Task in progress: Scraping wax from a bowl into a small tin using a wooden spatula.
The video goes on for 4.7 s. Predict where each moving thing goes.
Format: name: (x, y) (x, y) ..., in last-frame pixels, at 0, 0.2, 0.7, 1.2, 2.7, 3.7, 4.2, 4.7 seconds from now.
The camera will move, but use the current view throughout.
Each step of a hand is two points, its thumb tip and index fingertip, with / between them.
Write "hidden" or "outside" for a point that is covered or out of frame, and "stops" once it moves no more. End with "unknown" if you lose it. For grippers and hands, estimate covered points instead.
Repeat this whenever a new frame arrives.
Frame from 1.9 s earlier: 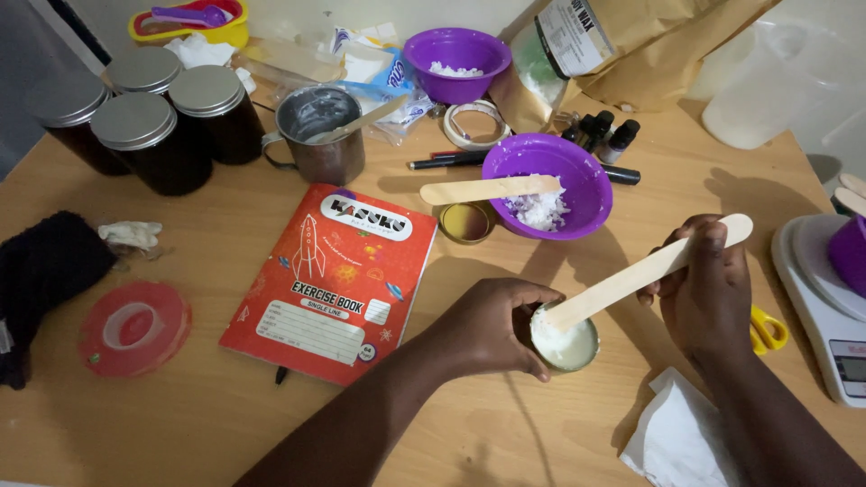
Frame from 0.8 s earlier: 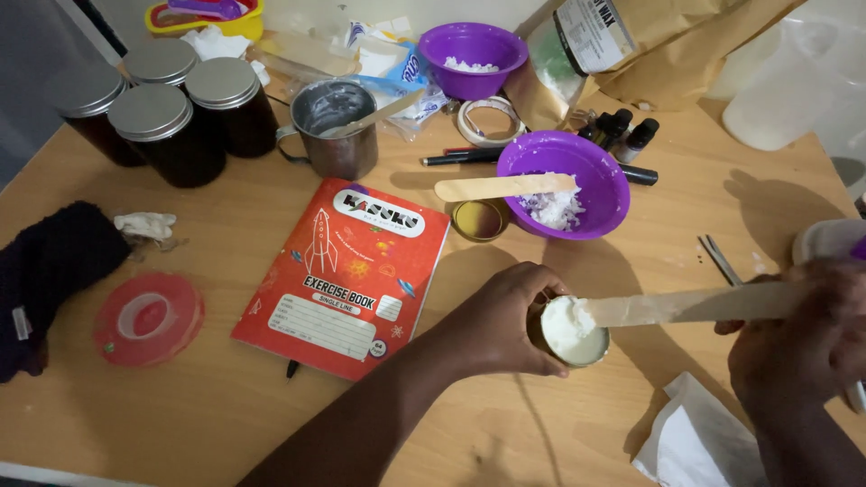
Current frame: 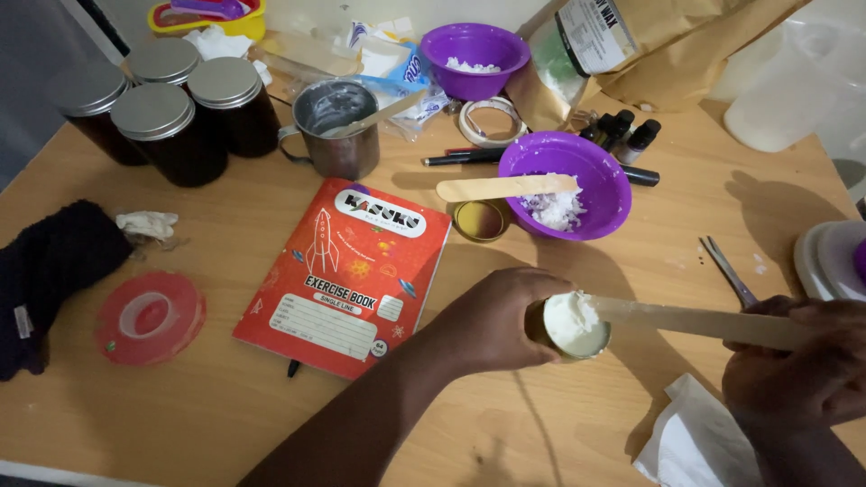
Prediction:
long wooden spatula: (724, 326) (718, 308) (711, 280) (680, 270) (719, 323) (712, 280) (695, 272) (680, 271)
left hand: (559, 364)/(574, 287) (558, 362)/(570, 267) (552, 364)/(567, 260) (553, 362)/(569, 258) (559, 370)/(554, 300) (559, 371)/(547, 317) (557, 371)/(562, 308) (556, 371)/(559, 314)
right hand: (847, 330)/(800, 323) (847, 310)/(791, 311) (813, 253)/(777, 259) (764, 226)/(722, 240) (823, 329)/(760, 344) (806, 254)/(772, 255) (785, 239)/(743, 249) (761, 230)/(725, 238)

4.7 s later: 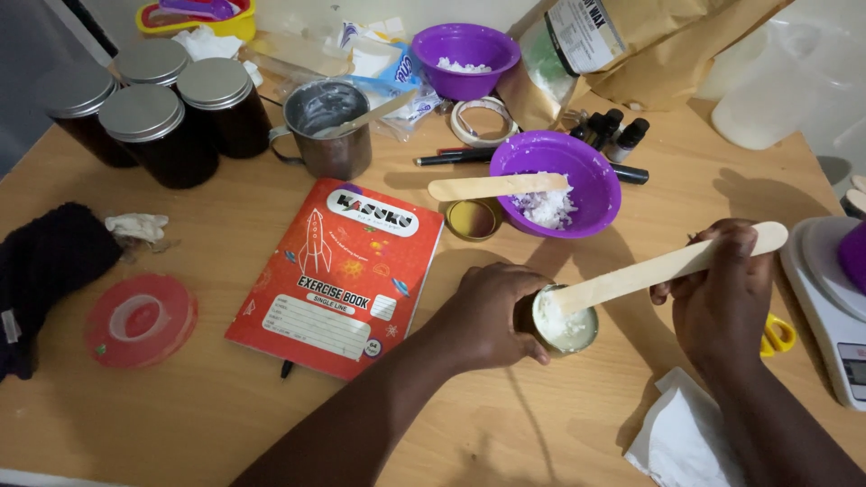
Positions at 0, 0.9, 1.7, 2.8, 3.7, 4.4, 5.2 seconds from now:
long wooden spatula: (668, 268) (646, 262) (710, 309) (710, 293) (675, 273) (689, 286) (707, 334)
left hand: (547, 368)/(550, 311) (528, 342)/(545, 238) (549, 363)/(553, 263) (549, 370)/(550, 294) (540, 371)/(556, 298) (540, 379)/(561, 283) (543, 371)/(542, 297)
right hand: (746, 226)/(712, 235) (720, 217)/(683, 230) (810, 297)/(733, 329) (800, 269)/(754, 281) (756, 236)/(719, 251) (777, 247)/(737, 263) (801, 333)/(746, 349)

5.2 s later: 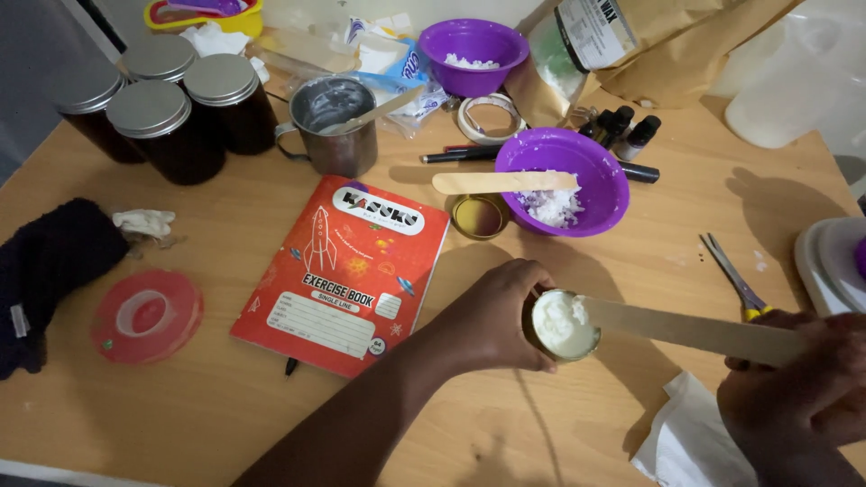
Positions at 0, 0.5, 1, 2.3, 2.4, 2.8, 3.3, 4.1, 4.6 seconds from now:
long wooden spatula: (720, 337) (722, 312) (718, 297) (721, 320) (724, 329) (724, 338) (720, 300) (681, 272) (653, 274)
left hand: (551, 371)/(551, 297) (551, 373)/(553, 297) (544, 369)/(561, 287) (555, 366)/(563, 298) (550, 370)/(565, 295) (557, 371)/(555, 298) (545, 371)/(562, 294) (535, 367)/(570, 295) (530, 361)/(575, 278)
right hand: (819, 338)/(761, 353) (840, 302)/(781, 306) (817, 285)/(803, 287) (785, 303)/(768, 326) (838, 318)/(789, 345) (802, 321)/(773, 328) (801, 289)/(788, 291) (756, 231)/(726, 243) (723, 227)/(690, 239)

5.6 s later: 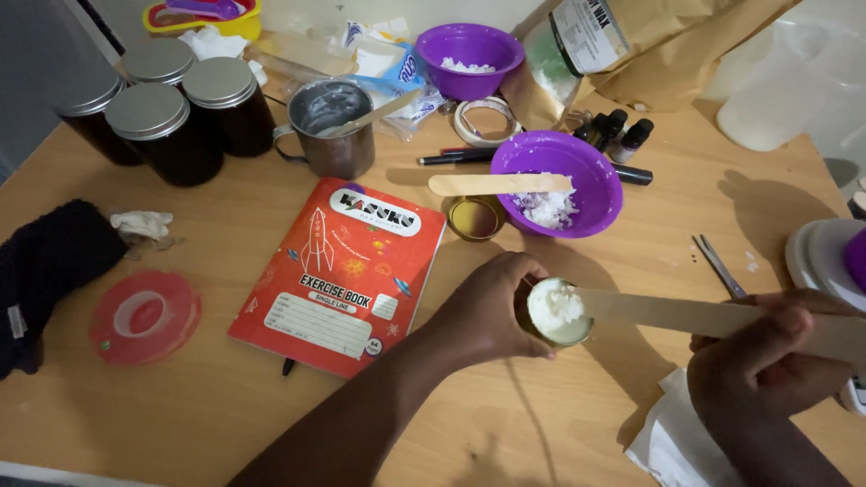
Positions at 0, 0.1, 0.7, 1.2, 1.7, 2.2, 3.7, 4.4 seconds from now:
long wooden spatula: (720, 321) (717, 315) (694, 278) (669, 266) (703, 292) (718, 329) (660, 272) (725, 300)
left hand: (552, 359)/(546, 284) (551, 360)/(545, 284) (540, 351)/(553, 278) (530, 350)/(556, 280) (539, 370)/(561, 268) (553, 368)/(548, 295) (535, 356)/(568, 294) (554, 334)/(573, 263)
right hand: (795, 303)/(752, 337) (797, 300)/(776, 306) (768, 250)/(749, 257) (733, 224)/(711, 240) (775, 262)/(757, 269) (798, 306)/(757, 336) (723, 229)/(701, 244) (840, 289)/(781, 292)

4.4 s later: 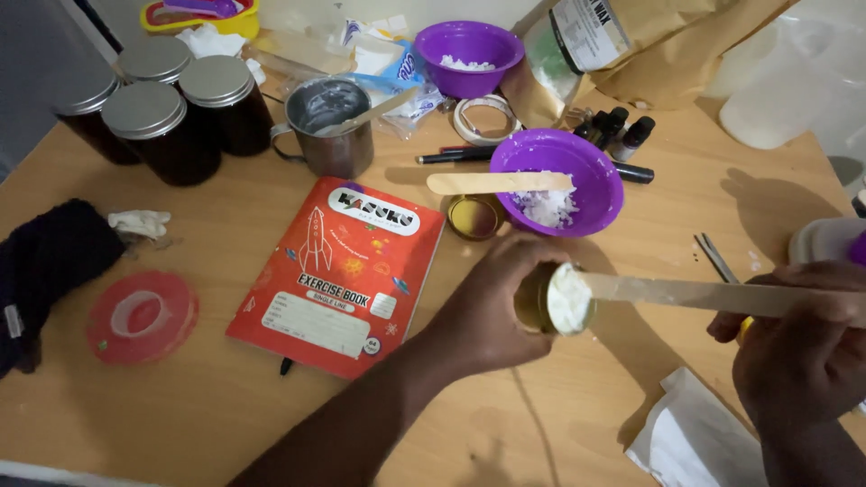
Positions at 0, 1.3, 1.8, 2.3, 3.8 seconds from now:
small round metal tin of white wax: (556, 298) hidden hidden hidden (556, 326)
long wooden spatula: (724, 298) (692, 252) (710, 252) (702, 252) (723, 289)
left hand: (551, 333)/(570, 261) (539, 184)/(622, 149) (549, 192)/(635, 160) (573, 171)/(632, 169) (553, 376)/(547, 299)
right hand: (841, 286)/(782, 290) (735, 272)/(713, 266) (750, 258)/(718, 261) (735, 263)/(715, 260) (816, 247)/(773, 272)

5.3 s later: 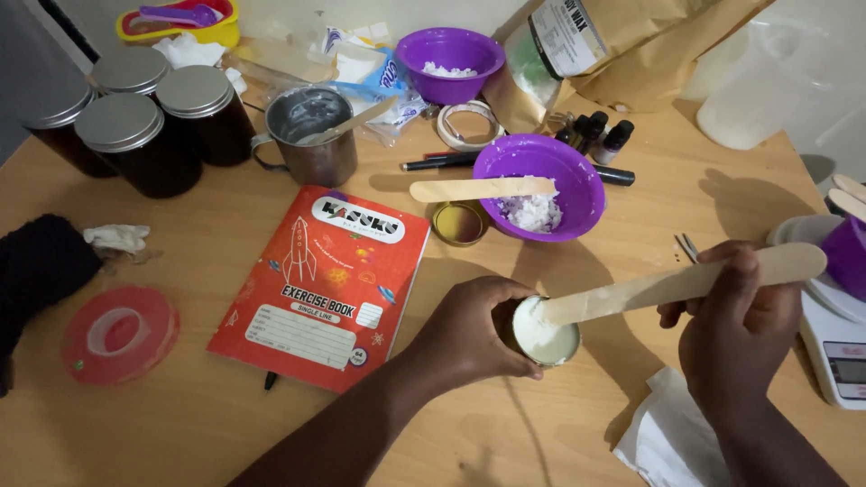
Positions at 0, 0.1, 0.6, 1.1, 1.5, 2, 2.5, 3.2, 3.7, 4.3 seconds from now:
long wooden spatula: (679, 285) (675, 283) (655, 279) (643, 279) (633, 282) (626, 283) (621, 286) (713, 306) (701, 300) (679, 280)
right hand: (744, 251)/(701, 273) (743, 242)/(702, 263) (723, 238)/(684, 255) (710, 236)/(675, 253) (694, 239)/(661, 254) (687, 239)/(655, 256) (681, 241)/(649, 258) (814, 277)/(738, 305) (769, 264)/(716, 288) (745, 231)/(700, 259)

